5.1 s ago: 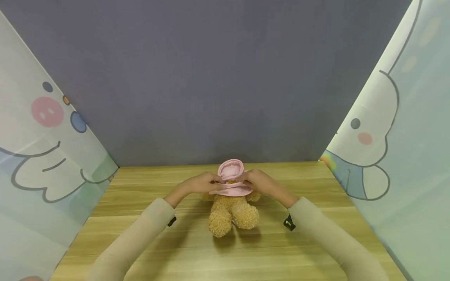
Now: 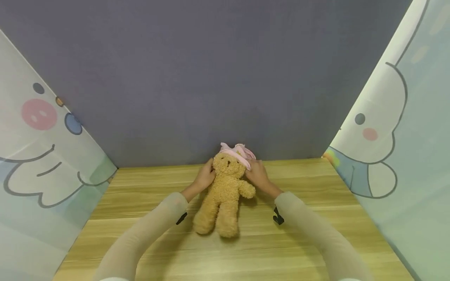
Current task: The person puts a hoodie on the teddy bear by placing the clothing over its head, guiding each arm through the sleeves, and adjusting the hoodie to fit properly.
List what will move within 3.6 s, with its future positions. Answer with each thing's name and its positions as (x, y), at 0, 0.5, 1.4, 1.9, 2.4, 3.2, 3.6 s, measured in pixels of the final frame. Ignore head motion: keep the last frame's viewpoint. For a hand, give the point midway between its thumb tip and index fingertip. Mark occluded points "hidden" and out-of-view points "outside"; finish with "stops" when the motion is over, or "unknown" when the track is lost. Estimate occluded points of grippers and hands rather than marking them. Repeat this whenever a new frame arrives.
tan teddy bear: (226, 190) (230, 189) (234, 200) (236, 196) (235, 197) (230, 195) hidden
small pink hoodie: (238, 153) (234, 149) (233, 160) (226, 170) (226, 170) (229, 165) hidden
left hand: (214, 170) (216, 164) (216, 182) (222, 191) (220, 184) (226, 183) unknown
right hand: (246, 168) (245, 168) (228, 180) (236, 178) (234, 178) (239, 181) unknown

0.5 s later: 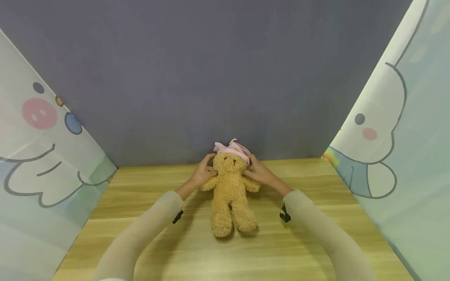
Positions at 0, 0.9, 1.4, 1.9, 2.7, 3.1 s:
tan teddy bear: (230, 189) (234, 199) (236, 196) (235, 197) (230, 195) hidden
small pink hoodie: (234, 149) (233, 160) (226, 169) (226, 170) (229, 164) hidden
left hand: (216, 164) (216, 182) (222, 191) (221, 183) (226, 183) unknown
right hand: (245, 168) (228, 180) (236, 178) (234, 178) (239, 181) unknown

